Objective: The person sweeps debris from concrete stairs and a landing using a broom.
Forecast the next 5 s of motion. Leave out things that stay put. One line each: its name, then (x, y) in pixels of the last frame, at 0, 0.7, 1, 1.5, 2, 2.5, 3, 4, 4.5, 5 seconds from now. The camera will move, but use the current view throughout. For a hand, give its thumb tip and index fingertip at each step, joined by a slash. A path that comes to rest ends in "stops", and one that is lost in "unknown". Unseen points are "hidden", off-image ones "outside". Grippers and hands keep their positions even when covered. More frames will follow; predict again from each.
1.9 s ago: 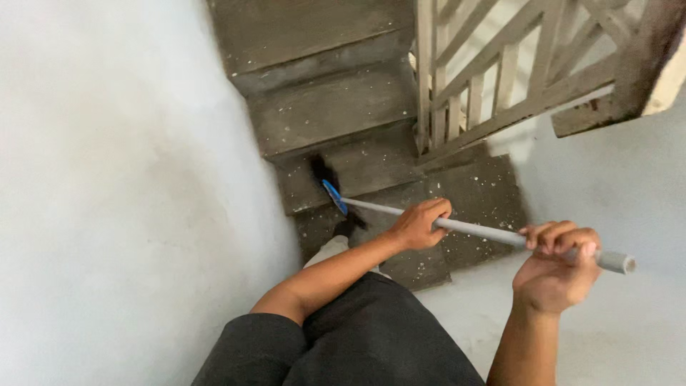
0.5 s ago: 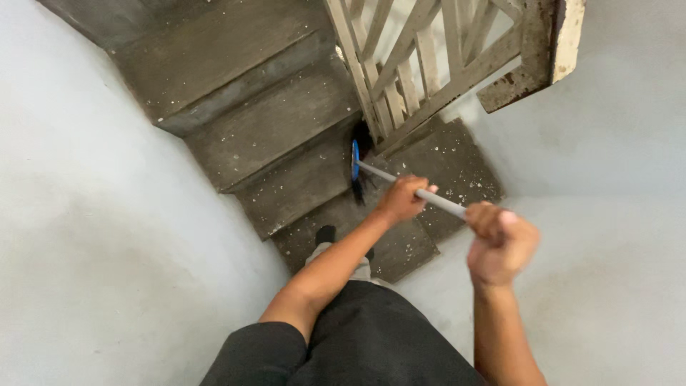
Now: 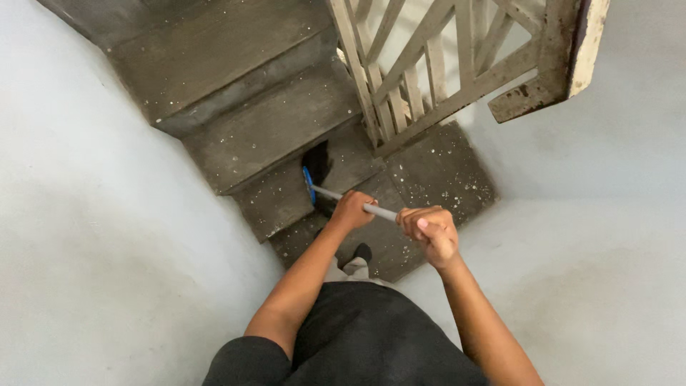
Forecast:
broom with gray handle, blue head and black bristles: (334, 196) (396, 178) (399, 171) (371, 223) (426, 182) (323, 229) (311, 275) (305, 289) (301, 271) (326, 261)
left hand: (376, 205)/(370, 210) (448, 194)/(447, 193) (429, 179)/(425, 177) (396, 206)/(394, 204) (463, 170)/(459, 170) (362, 203)/(359, 205) (349, 215)/(347, 230) (355, 226)/(354, 235) (341, 231)/(340, 238) (382, 219)/(380, 227)
right hand: (422, 223)/(429, 240) (605, 184)/(574, 221) (519, 168)/(514, 193) (483, 182)/(492, 198) (582, 150)/(576, 178) (428, 200)/(440, 211) (392, 238)/(413, 224) (392, 269)/(424, 267) (361, 296)/(385, 289) (439, 241)/(460, 254)

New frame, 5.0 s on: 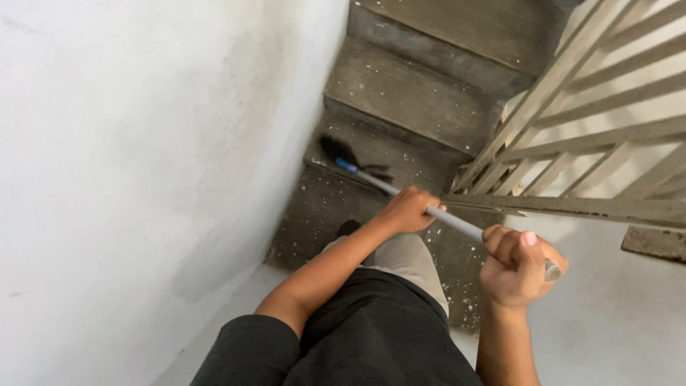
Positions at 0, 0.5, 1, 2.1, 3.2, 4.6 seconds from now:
broom with gray handle, blue head and black bristles: (386, 187) (383, 185) (432, 202) (439, 190) (421, 178) (387, 200)
left hand: (441, 215)/(432, 218) (417, 209)/(412, 209) (483, 241)/(467, 238) (455, 219)/(444, 221) (446, 205)/(441, 205) (449, 205)/(431, 209)
right hand: (526, 239)/(521, 271) (471, 226)/(472, 253) (633, 286)/(607, 293) (505, 254)/(526, 275) (509, 236)/(511, 254) (539, 236)/(547, 265)

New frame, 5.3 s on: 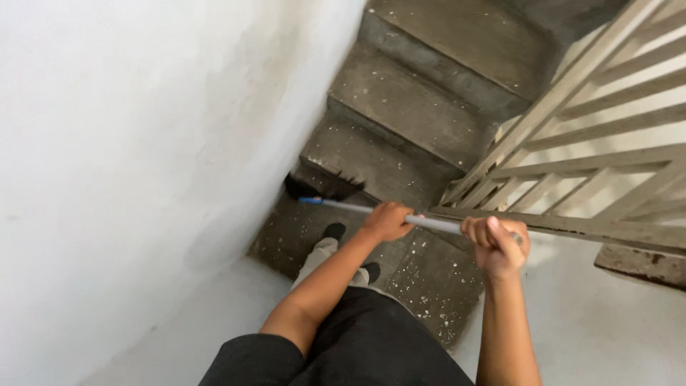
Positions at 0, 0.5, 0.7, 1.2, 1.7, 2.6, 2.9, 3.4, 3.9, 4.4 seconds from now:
broom with gray handle, blue head and black bristles: (362, 209) (447, 196) (454, 226) (502, 226) (448, 224) (373, 201) (385, 246) (377, 287) (348, 313) (391, 337)
left hand: (422, 221)/(408, 226) (466, 229)/(454, 226) (470, 264)/(460, 263) (504, 265)/(483, 258) (471, 272)/(447, 266) (413, 214)/(402, 220) (420, 241)/(412, 236) (411, 264)/(400, 273) (377, 282)/(372, 294) (411, 308)/(408, 316)
right hand: (500, 223)/(501, 249) (512, 267)/(510, 290) (548, 300)/(541, 330) (556, 321)/(548, 344) (568, 301)/(549, 329) (463, 221)/(476, 242) (492, 243)/(496, 251) (449, 297)/(460, 301) (408, 323)/(424, 321) (454, 354)/(464, 355)

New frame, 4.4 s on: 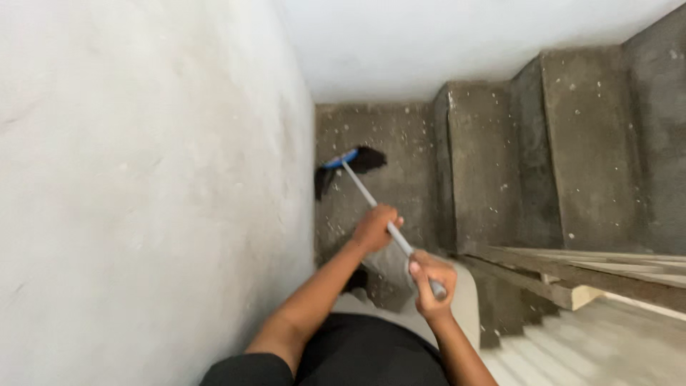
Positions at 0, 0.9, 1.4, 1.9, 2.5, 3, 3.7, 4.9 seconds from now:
broom with gray handle, blue head and black bristles: (368, 196) (447, 282) (463, 254) (447, 156) (457, 218) (445, 170) (452, 237) (387, 223)
left hand: (402, 222)/(390, 225) (478, 284)/(463, 288) (499, 272)/(480, 275) (456, 187)/(451, 185) (483, 259)/(465, 258) (466, 211)/(451, 208) (490, 282)/(464, 279) (438, 246)/(420, 257)
right hand: (414, 261)/(419, 279) outside (578, 380)/outside (481, 244)/(477, 259) (533, 304)/(516, 322) (507, 268)/(491, 278) (548, 319)/(521, 340) (467, 283)/(466, 312)

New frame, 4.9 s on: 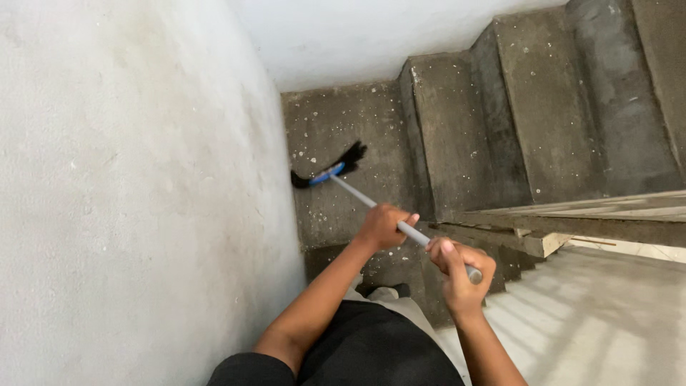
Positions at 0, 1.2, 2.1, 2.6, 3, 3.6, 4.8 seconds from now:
broom with gray handle, blue head and black bristles: (367, 200) (379, 182) (378, 198) (376, 192) (361, 174) (401, 191) (423, 204)
left hand: (418, 217)/(402, 230) (426, 208)/(408, 220) (422, 234)/(402, 236) (422, 225)/(402, 234) (390, 212)/(378, 214) (432, 242)/(416, 241) (458, 258)/(442, 256)
right hand: (447, 244)/(449, 272) (449, 250)/(441, 271) (430, 249)/(426, 270) (426, 265)/(428, 283) (391, 232)/(398, 246) (457, 258)/(451, 278) (495, 271)/(485, 295)

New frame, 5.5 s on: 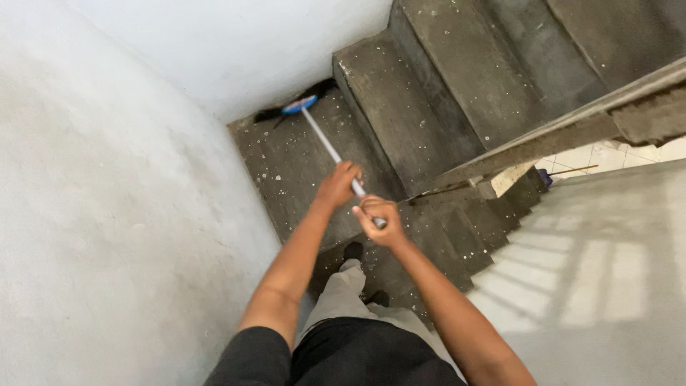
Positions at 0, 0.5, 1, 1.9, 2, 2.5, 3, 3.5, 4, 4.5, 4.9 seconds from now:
broom with gray handle, blue head and black bristles: (333, 153) (398, 261) (367, 284) (411, 338) (406, 334) (371, 295) (391, 315) (359, 298) (360, 294) (398, 280) (413, 310)
left hand: (363, 185)/(357, 177) (447, 289)/(426, 295) (414, 306)/(405, 303) (473, 349)/(453, 357) (466, 345)/(445, 355) (413, 309)/(404, 313) (448, 329)/(440, 334) (409, 306)/(401, 305) (421, 298)/(415, 299) (448, 297)/(429, 298) (480, 330)/(460, 334)
right hand: (354, 208)/(371, 221) (453, 320)/(464, 344) (429, 354)/(425, 356) outside outside (420, 370)/outside outside (423, 347)/(437, 357) (468, 382)/(459, 376) (472, 339)/(467, 359) outside

